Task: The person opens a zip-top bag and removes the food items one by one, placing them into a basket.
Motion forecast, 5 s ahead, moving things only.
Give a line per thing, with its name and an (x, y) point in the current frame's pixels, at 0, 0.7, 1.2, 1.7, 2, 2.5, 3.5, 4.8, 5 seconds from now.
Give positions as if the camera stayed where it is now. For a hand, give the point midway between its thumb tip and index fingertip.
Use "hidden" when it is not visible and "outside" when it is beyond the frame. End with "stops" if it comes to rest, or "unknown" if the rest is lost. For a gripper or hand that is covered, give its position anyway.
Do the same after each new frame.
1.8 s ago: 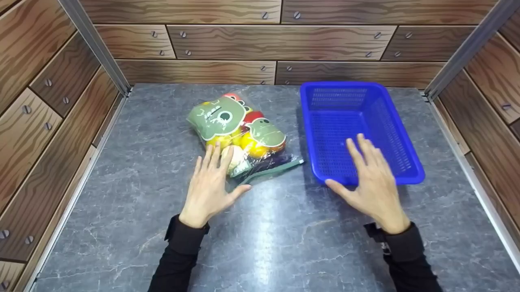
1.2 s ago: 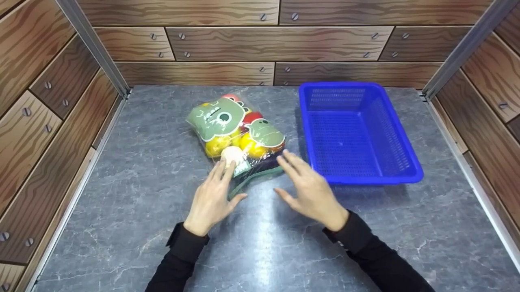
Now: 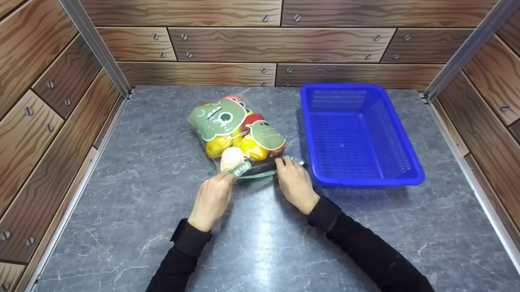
clear zip-top bag with green print: (240, 141) (238, 142) (251, 161) (267, 184) (268, 183) (268, 180) (269, 173) (271, 183) (272, 180)
dark purple eggplant: (262, 167) (254, 162) (259, 166) (279, 180) (280, 180) (275, 175) (273, 157) (294, 158) (297, 158)
small orange tangerine: (278, 149) hidden hidden (306, 192) (307, 191) (303, 186) (299, 174) (296, 182) (297, 181)
white pear: (232, 159) (223, 160) (226, 172) (237, 187) (237, 187) (239, 191) (237, 180) hidden hidden
large yellow lemon: (254, 148) (245, 150) (255, 155) (271, 199) (269, 199) (265, 198) (263, 191) (264, 202) (263, 200)
left hand: (243, 182) (226, 177) (222, 167) (227, 159) (231, 154) (255, 151) (256, 142) (313, 145) (304, 146)

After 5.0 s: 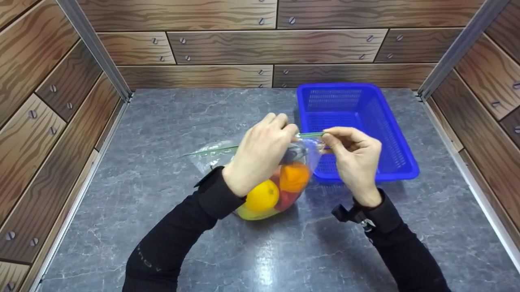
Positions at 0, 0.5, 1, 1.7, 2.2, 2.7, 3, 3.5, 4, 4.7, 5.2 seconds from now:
clear zip-top bag with green print: (271, 175) (269, 174) (269, 172) (270, 172) (269, 172) (266, 172) (264, 175) (266, 177) (268, 175) (268, 184) (268, 186)
dark purple eggplant: (294, 153) (281, 154) (275, 157) (276, 157) (275, 157) (265, 159) (262, 160) (268, 162) (276, 167) (262, 170) (268, 171)
small orange tangerine: (294, 177) (295, 176) (298, 176) (299, 176) (299, 176) (292, 180) (292, 184) (293, 188) (290, 196) stops
white pear: hidden (243, 189) (238, 176) (238, 176) (239, 176) (239, 176) (240, 178) (243, 181) (245, 184) (267, 178) (267, 178)
large yellow lemon: (262, 195) (261, 194) (262, 193) (263, 194) (263, 194) (263, 195) (262, 199) (264, 203) (265, 210) (265, 217) (265, 217)
left hand: (300, 142) (281, 144) (256, 143) (224, 142) (227, 141) (228, 144) (242, 145) (270, 145) (264, 133) (270, 141) (272, 143)
right hand: (329, 138) (336, 137) (343, 137) (345, 137) (337, 139) (283, 148) (282, 154) (283, 159) (290, 191) (280, 175) (285, 179)

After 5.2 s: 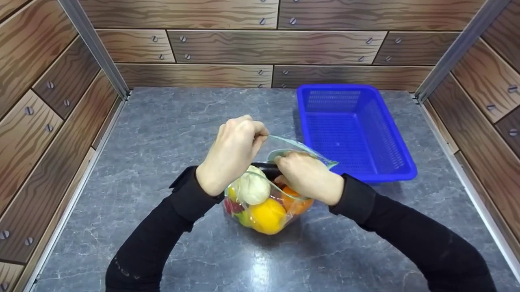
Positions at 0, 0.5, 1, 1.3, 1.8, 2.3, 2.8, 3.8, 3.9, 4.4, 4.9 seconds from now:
dark purple eggplant: (269, 170) (267, 164) (307, 160) (353, 144) (366, 113) (343, 115) (339, 130) (336, 141) stops
left hand: (274, 143) (273, 141) (267, 136) (266, 135) (264, 136) (264, 136) (264, 137) stops
right hand: (286, 179) (289, 166) (325, 165) (366, 149) (374, 120) (352, 122) (350, 138) (347, 130) (348, 125) (321, 143) (290, 195)

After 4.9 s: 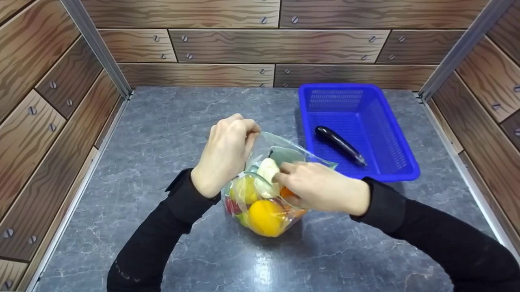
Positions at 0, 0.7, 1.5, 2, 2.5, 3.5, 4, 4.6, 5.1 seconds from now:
small orange tangerine: (290, 195) (295, 207) (350, 151) (347, 130) (357, 130) (364, 149) stops
right hand: (291, 195) (305, 220) (340, 158) (343, 134) (353, 133) (357, 129) (349, 115) (290, 180) (270, 185)

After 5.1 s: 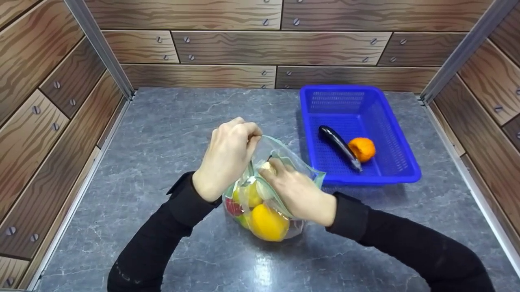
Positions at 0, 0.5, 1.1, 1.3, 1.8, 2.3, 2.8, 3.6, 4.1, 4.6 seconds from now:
white pear: (265, 178) (260, 162) (286, 165) (308, 159) (335, 127) (329, 141) (326, 149) (337, 156) stops
right hand: (270, 185) (266, 174) (287, 175) (307, 169) (333, 134) (330, 148) (329, 155) (326, 134) (297, 167) (273, 190)

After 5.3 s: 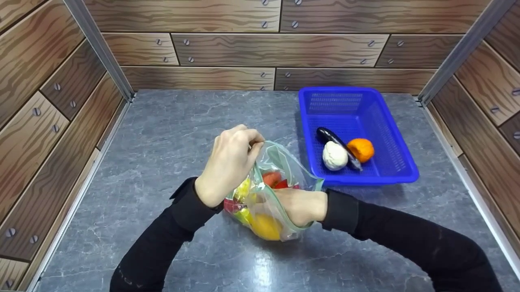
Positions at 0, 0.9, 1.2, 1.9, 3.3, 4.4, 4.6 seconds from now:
clear zip-top bag with green print: (271, 192) (267, 186) (268, 184) (272, 182) stops
large yellow lemon: (266, 225) (263, 202) (277, 192) (328, 136) (344, 132) (341, 128) hidden
right hand: (272, 226) (270, 201) (280, 196) (331, 144) (349, 135) (321, 124) (308, 141)

